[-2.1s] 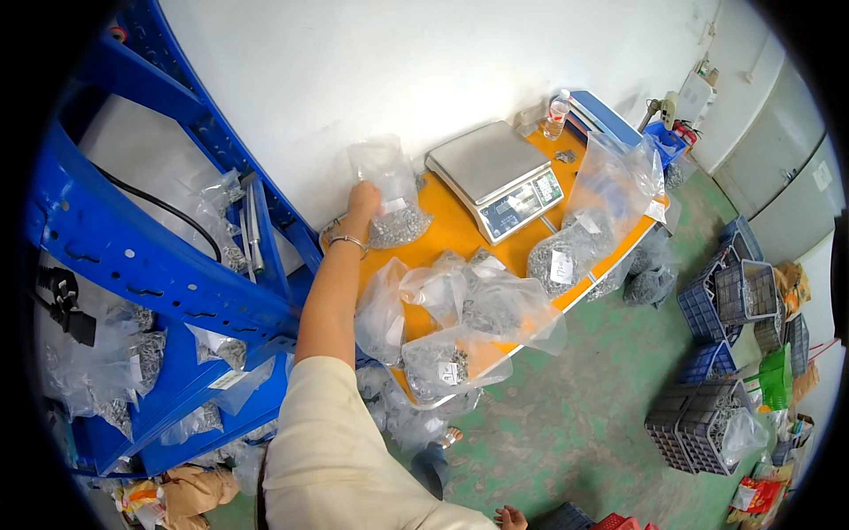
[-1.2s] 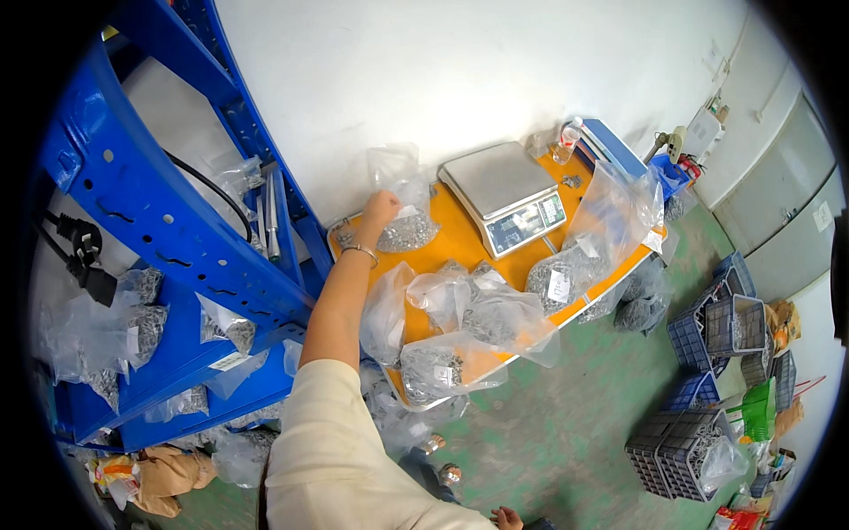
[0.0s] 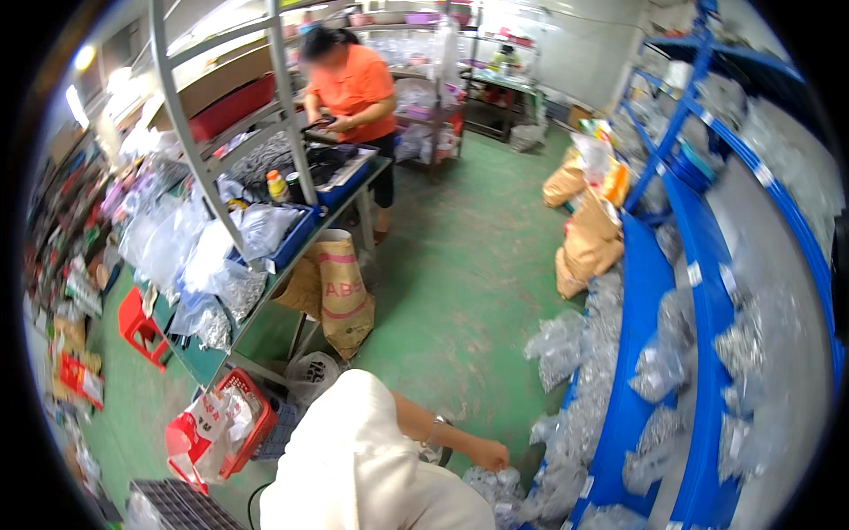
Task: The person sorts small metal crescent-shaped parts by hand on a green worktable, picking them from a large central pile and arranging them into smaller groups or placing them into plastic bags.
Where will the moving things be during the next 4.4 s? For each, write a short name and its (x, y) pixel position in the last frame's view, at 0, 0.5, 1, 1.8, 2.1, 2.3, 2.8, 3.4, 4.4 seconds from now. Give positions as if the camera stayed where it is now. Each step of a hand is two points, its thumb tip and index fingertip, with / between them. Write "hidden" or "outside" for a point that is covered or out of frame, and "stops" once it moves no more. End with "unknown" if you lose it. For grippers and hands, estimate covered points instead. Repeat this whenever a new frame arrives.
left hand: (496, 474)/(500, 472) (437, 322)/(438, 321) (474, 268)/(472, 273) (484, 199)/(481, 206) (468, 197)/(467, 204) (461, 202)/(460, 208) (447, 206)/(447, 209) (419, 225)/(420, 226) (421, 233)/(423, 234)
right hand: (497, 486)/(497, 482) (497, 362)/(495, 363) (528, 291)/(526, 294) (536, 229)/(534, 232) (525, 217)/(524, 219) (514, 197)/(513, 200) (493, 171)/(494, 175) stops

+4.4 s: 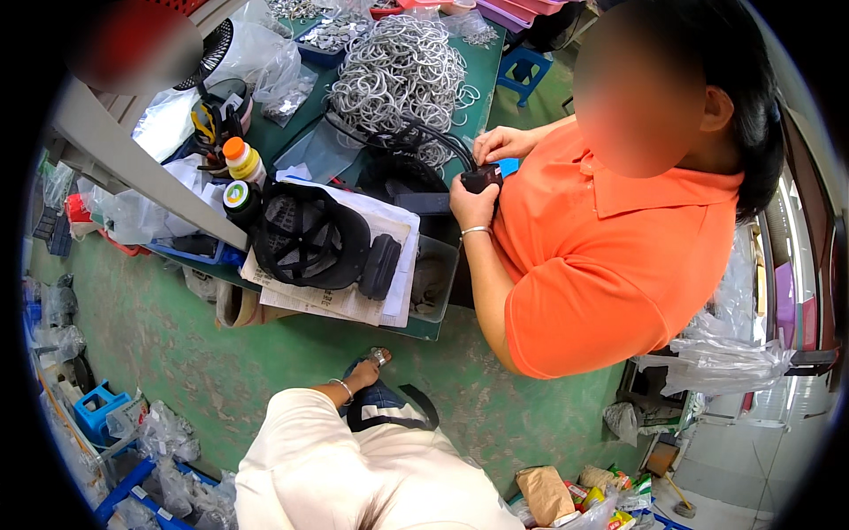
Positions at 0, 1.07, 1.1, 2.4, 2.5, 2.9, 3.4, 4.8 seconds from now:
left hand: (376, 372)/(377, 373) (376, 372)/(378, 372) (376, 372)/(378, 372) (489, 413)/(475, 413) (503, 411)/(491, 411) (568, 397)/(560, 399) (617, 388)/(613, 385) (694, 308)/(694, 304)
right hand: (478, 469)/(477, 469) (483, 470)/(482, 468) (484, 470)/(482, 469) (488, 487)/(486, 487) (500, 480)/(497, 480) (567, 461)/(563, 463) (635, 428)/(633, 428) (692, 345)/(693, 343)

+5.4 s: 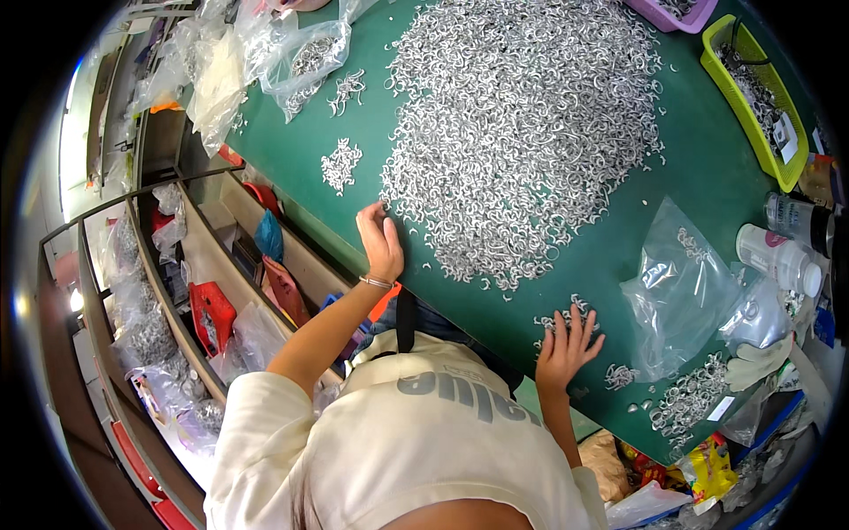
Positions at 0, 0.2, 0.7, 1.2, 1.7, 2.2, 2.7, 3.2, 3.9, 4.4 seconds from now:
large curved metal piece: hidden hidden hidden hidden hidden hidden hidden hidden (531, 260) (473, 275)
left hand: (386, 219)/(380, 203) (385, 216)/(382, 199) (413, 238)/(422, 224) (428, 259)/(433, 256) (475, 307)/(485, 306) (480, 280)/(491, 278) (477, 258)/(499, 250) (463, 196)/(487, 191) (454, 252)/(464, 246) (460, 286)/(468, 273)
right hand: (549, 330)/(557, 315) (551, 330)/(558, 320) (450, 287)/(451, 276) (460, 293)/(458, 283) (501, 314)/(514, 305) (495, 308)/(501, 300) (501, 281)/(525, 266) (459, 248)/(472, 226) (530, 259)/(538, 244) (475, 287)/(481, 260)

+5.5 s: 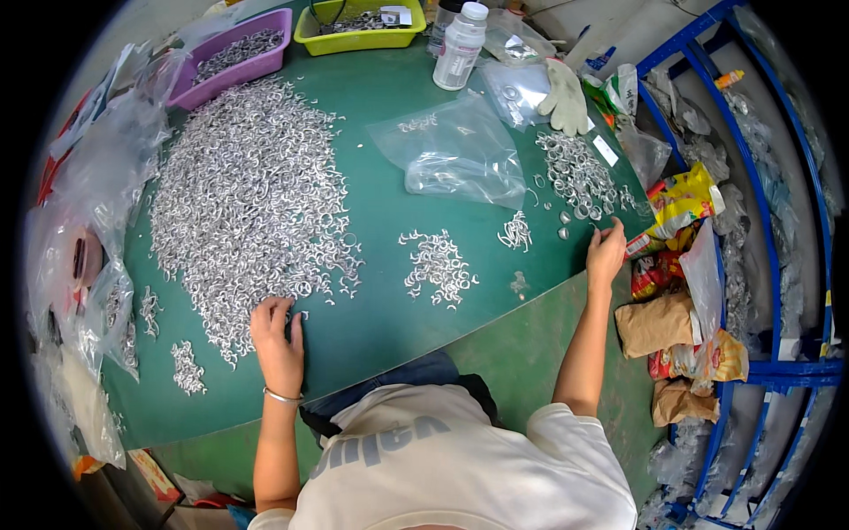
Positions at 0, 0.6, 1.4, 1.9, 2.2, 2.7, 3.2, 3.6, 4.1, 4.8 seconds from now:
large curved metal piece: (604, 228) (587, 203) (528, 135) hidden hidden hidden hidden hidden hidden hidden
silver crescent metal part: hidden hidden hidden hidden hidden (280, 324) (282, 332) (286, 333) (298, 339) (292, 342)
silver crescent metal part: hidden hidden hidden hidden hidden hidden (328, 284) (325, 292) (311, 330) (536, 228)
left hand: (297, 318)/(291, 301) (302, 316)/(296, 300) (302, 316)/(295, 300) (315, 303)/(308, 289) (304, 316)/(298, 306) (273, 330)/(273, 317) (280, 337)/(278, 321) (288, 340)/(285, 322) (309, 342)/(299, 325) (298, 345)/(292, 331)
right hand: (595, 232)/(612, 218) (580, 208)/(588, 195) (530, 149)/(536, 136) (446, 188)/(449, 165) (329, 279)/(317, 258) (319, 274)/(304, 258) (326, 280)/(319, 268) (325, 285)/(318, 270) (316, 319)/(308, 305) (540, 227)/(541, 223)

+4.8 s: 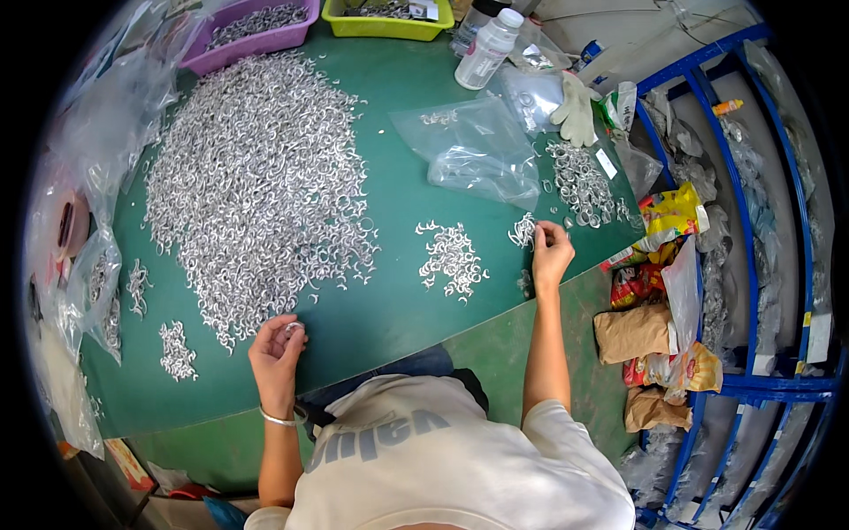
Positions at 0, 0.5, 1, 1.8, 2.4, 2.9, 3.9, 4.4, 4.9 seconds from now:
silver crescent metal part: (292, 329) (301, 326) (309, 322) (305, 323) (306, 318) (311, 320) (324, 324) stops
thin curved metal hook: hidden hidden hidden hidden hidden hidden hidden (355, 243) (400, 206)
left hand: (298, 332)/(292, 317) (302, 328)/(303, 313) (313, 331)/(311, 310) (316, 330)/(312, 311) (315, 325)/(312, 307) (322, 325)/(321, 306) (336, 325)/(336, 306) stops
right hand: (540, 229)/(541, 225) (363, 284)/(357, 264) (316, 277)/(308, 260) (334, 268)/(321, 253) (376, 231)/(373, 208) (384, 229)/(374, 210) (361, 252)/(352, 230) (361, 241)/(354, 232) (382, 212)/(385, 202)

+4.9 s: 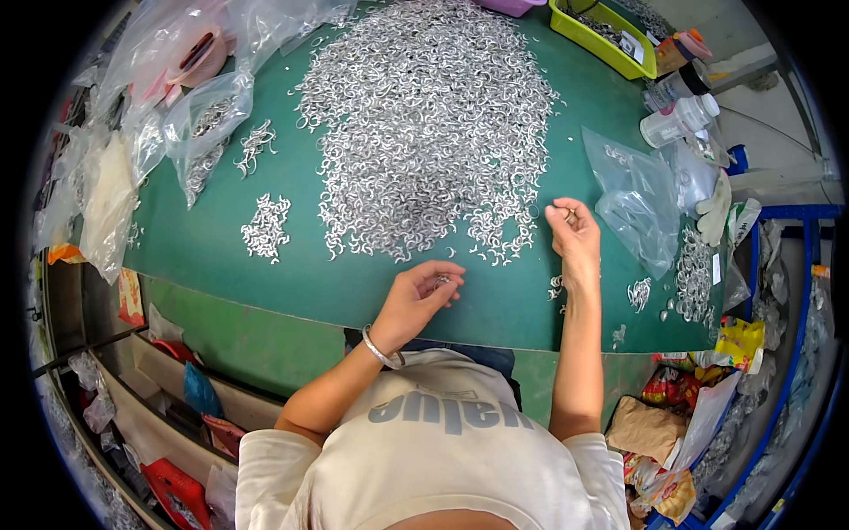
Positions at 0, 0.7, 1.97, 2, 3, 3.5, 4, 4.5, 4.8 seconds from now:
silver crescent metal part: (443, 281) hidden (308, 256) (308, 256) hidden hidden hidden hidden hidden
thin curved metal hook: (564, 215) (474, 228) (317, 245) (317, 245) (405, 246) hidden hidden hidden hidden
left hand: (454, 286)/(463, 272) (436, 275)/(443, 263) (305, 267)/(303, 243) (305, 266)/(304, 242) (272, 146)/(285, 135) (352, 252)/(365, 236) (250, 159)/(252, 139) (385, 255)/(398, 229) (384, 214)/(393, 196)
right hand: (547, 211)/(552, 204) (480, 223)/(482, 222) (323, 242)/(325, 248) (323, 243)/(326, 249) (424, 217)/(396, 211) (424, 258)/(420, 241) (464, 246)/(473, 215) (446, 254)/(440, 222) (425, 209)/(417, 176)

